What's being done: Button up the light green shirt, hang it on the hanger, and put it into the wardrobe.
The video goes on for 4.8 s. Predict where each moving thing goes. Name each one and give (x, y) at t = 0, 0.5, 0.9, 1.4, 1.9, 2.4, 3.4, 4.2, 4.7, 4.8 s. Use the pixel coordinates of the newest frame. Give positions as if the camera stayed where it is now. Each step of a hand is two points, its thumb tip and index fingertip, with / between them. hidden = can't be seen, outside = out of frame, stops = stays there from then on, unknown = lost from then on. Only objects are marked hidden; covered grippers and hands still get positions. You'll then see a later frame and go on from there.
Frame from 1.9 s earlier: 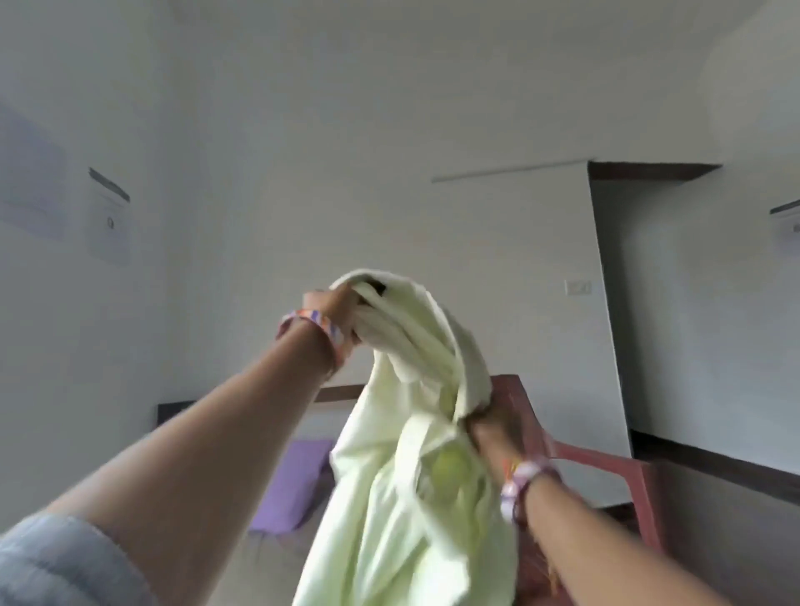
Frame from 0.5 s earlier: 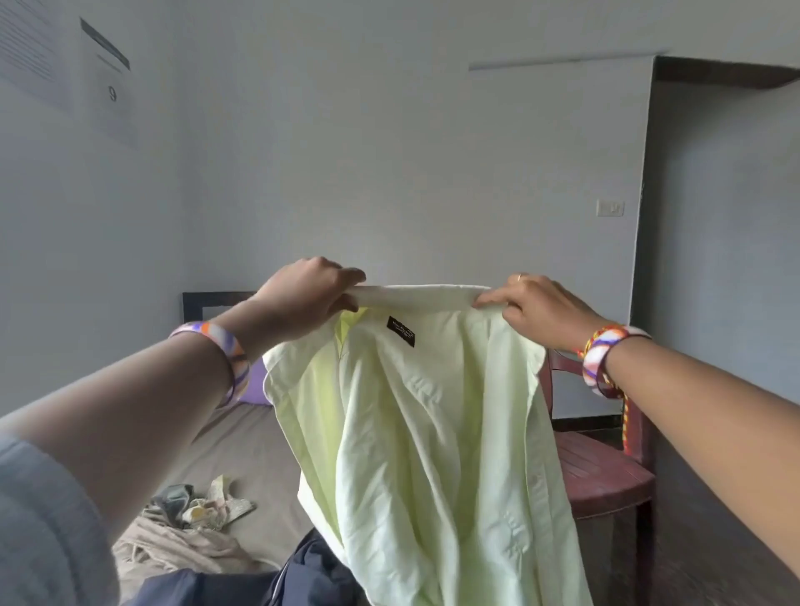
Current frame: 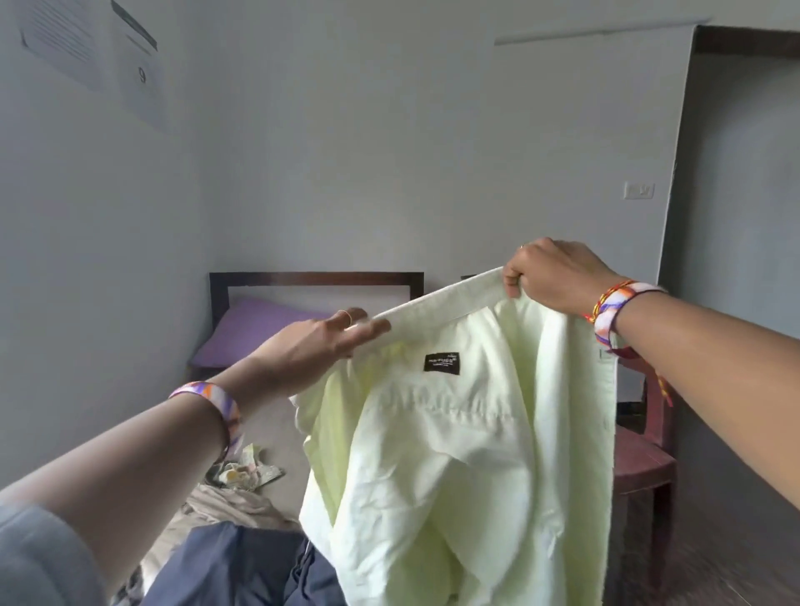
light green shirt: (462, 456) (457, 456) (458, 463) (455, 470) (462, 461) (455, 423) (491, 302) (428, 351) (443, 349) (416, 374)
left hand: (354, 351)/(389, 318) (388, 326)/(393, 330) (447, 264)/(445, 294) (421, 291)/(423, 296) (433, 321)/(446, 246) (470, 280)/(464, 246) (496, 93)/(512, 91) (397, 145)/(414, 147) (328, 157)/(340, 145) (326, 171)/(341, 163)
right hand: (529, 273)/(508, 292) (491, 298)/(485, 310) (439, 314)/(432, 254) (468, 316)/(451, 298) (458, 307)/(440, 290) (490, 371)/(484, 363) (500, 222)/(548, 238) (458, 326)/(479, 344) (446, 307)/(504, 298) (454, 386)/(490, 384)

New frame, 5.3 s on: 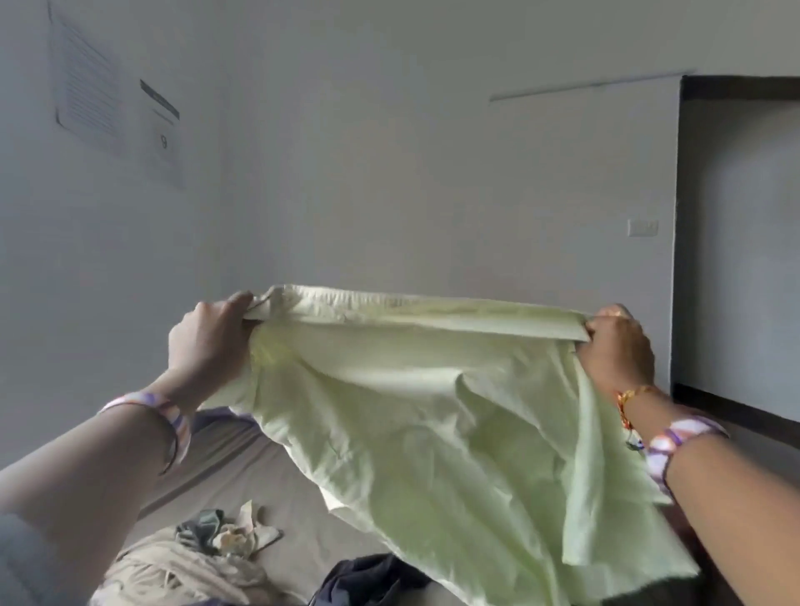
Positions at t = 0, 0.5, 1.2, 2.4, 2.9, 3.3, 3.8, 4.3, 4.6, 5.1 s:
light green shirt: (456, 425) outside outside outside outside outside outside outside outside outside
left hand: (252, 319)/(250, 307) outside outside outside outside outside outside outside outside outside
right hand: (588, 347)/(588, 351) (599, 564)/(592, 560) outside outside outside outside outside outside outside outside

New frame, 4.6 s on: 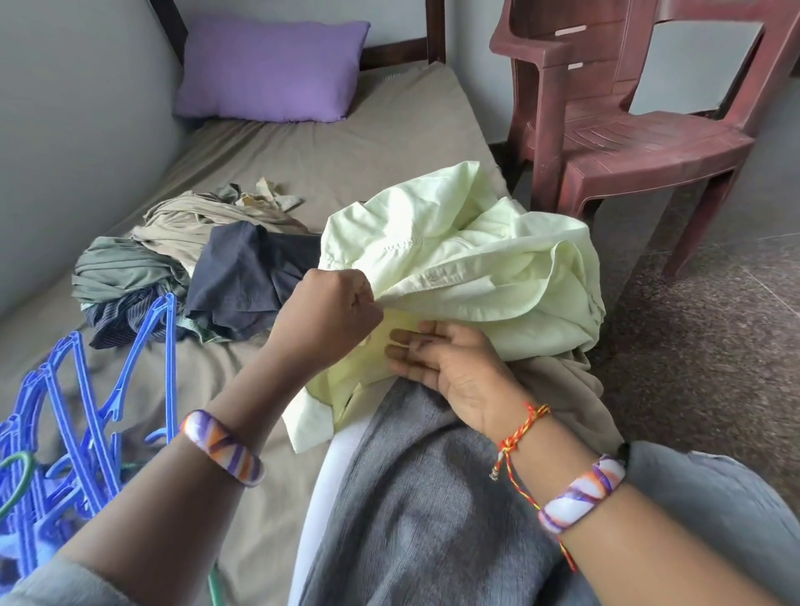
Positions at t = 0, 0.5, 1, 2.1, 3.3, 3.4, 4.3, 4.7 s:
light green shirt: (456, 277) (464, 273) (448, 278) (446, 287) (458, 271) (462, 271) (466, 288) (454, 294)
left hand: (365, 302)/(367, 306) (435, 266)/(445, 240) (408, 240)/(430, 244) (440, 249)/(450, 242) (442, 276)/(435, 277) (434, 275)/(427, 275) (503, 245)/(510, 227) (455, 198)/(458, 207)
right hand: (403, 347)/(411, 329) (447, 276)/(455, 271) (438, 263)/(436, 257) (445, 256)/(483, 239) (453, 301)/(462, 282) (449, 317)/(459, 300) (537, 273)/(547, 235) (557, 249)/(571, 254)

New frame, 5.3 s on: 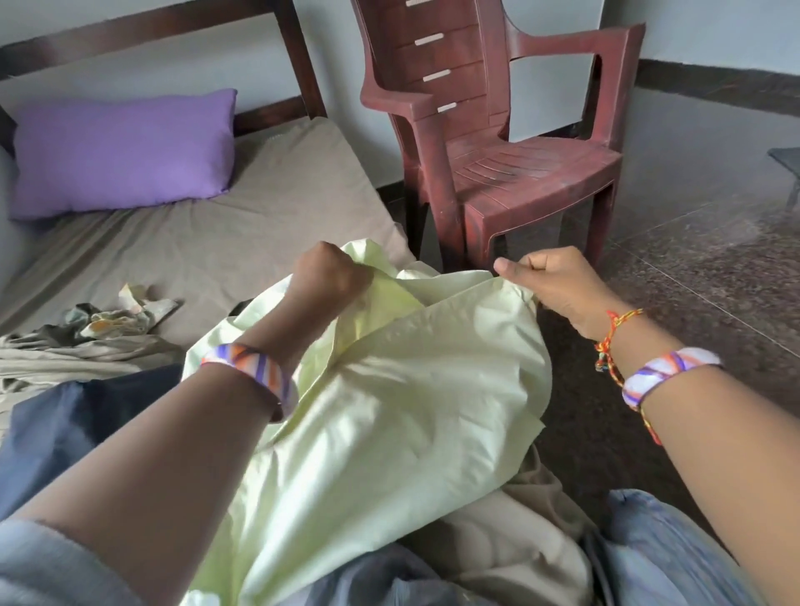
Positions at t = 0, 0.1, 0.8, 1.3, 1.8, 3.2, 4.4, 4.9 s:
light green shirt: (375, 406) (382, 399) (377, 406) (411, 384) (427, 382) (389, 361) (389, 374) (387, 382)
left hand: (358, 275)/(359, 292) (389, 270)/(389, 281) (402, 291)/(409, 264) (479, 240)/(477, 246) (512, 261)/(509, 262) (590, 318)/(590, 307) (573, 342)/(572, 342) (557, 359)/(558, 357)
right hand: (489, 266)/(517, 296) (497, 271)/(522, 299) (432, 343)/(439, 331) (508, 322)/(491, 313) (496, 301)/(500, 298) (587, 337)/(629, 329) (580, 330)/(590, 333) (554, 362)/(583, 361)

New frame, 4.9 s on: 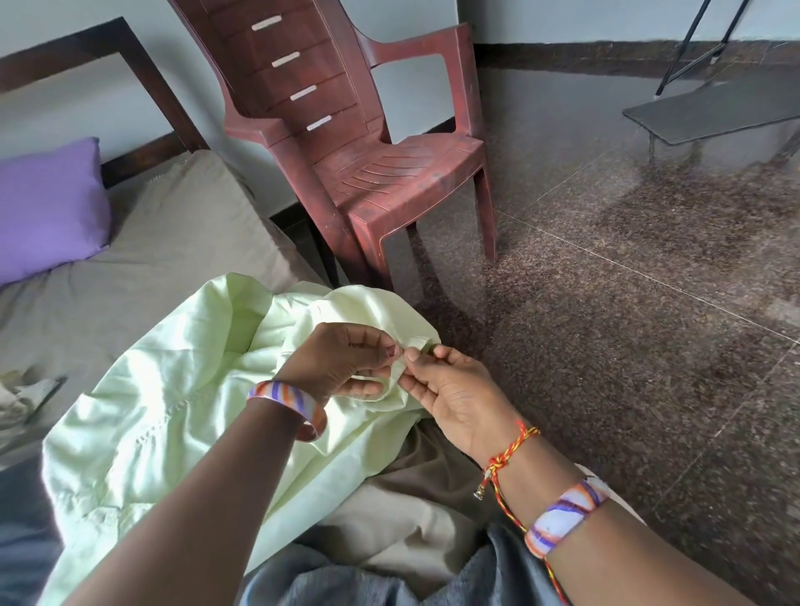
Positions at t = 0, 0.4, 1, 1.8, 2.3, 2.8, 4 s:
light green shirt: (231, 419) (230, 424) (188, 439) (128, 486) (165, 459) (216, 419) (187, 440)
left hand: (398, 354)/(397, 352) (404, 358)/(394, 363) (316, 314)/(311, 302) (298, 379)/(303, 390) (359, 333)/(358, 310) (387, 316)/(379, 322) (376, 356)/(384, 351)
right hand: (398, 356)/(419, 350) (407, 374)/(416, 368) (360, 343)/(329, 300) (323, 383)/(343, 357) (379, 341)/(402, 317) (391, 334)/(416, 292) (377, 353)/(403, 319)

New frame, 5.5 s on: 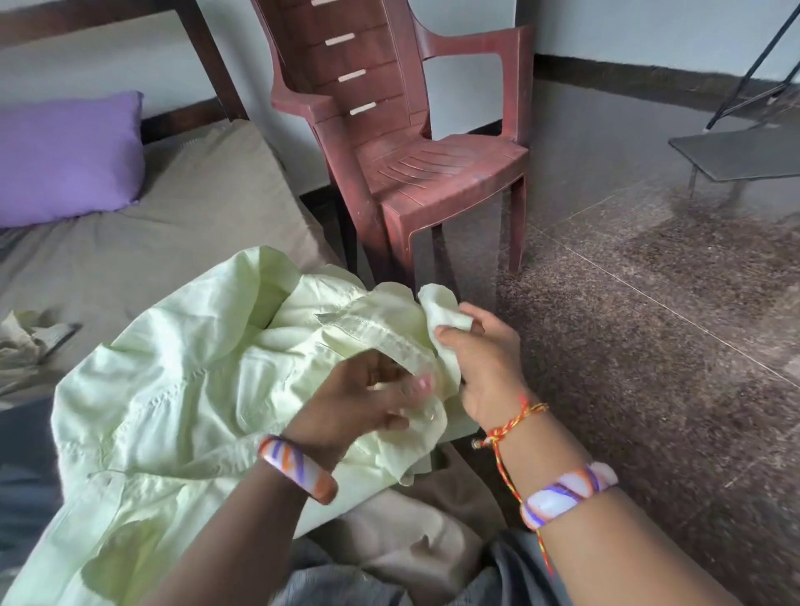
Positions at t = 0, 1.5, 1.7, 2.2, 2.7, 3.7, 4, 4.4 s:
light green shirt: (244, 406) hidden hidden hidden hidden hidden hidden (184, 455)
green plastic hanger: hidden outside outside hidden hidden hidden outside (7, 524)
left hand: (437, 380)/(421, 381) outside outside outside unknown
right hand: (435, 331)/(444, 305) outside outside outside outside unknown

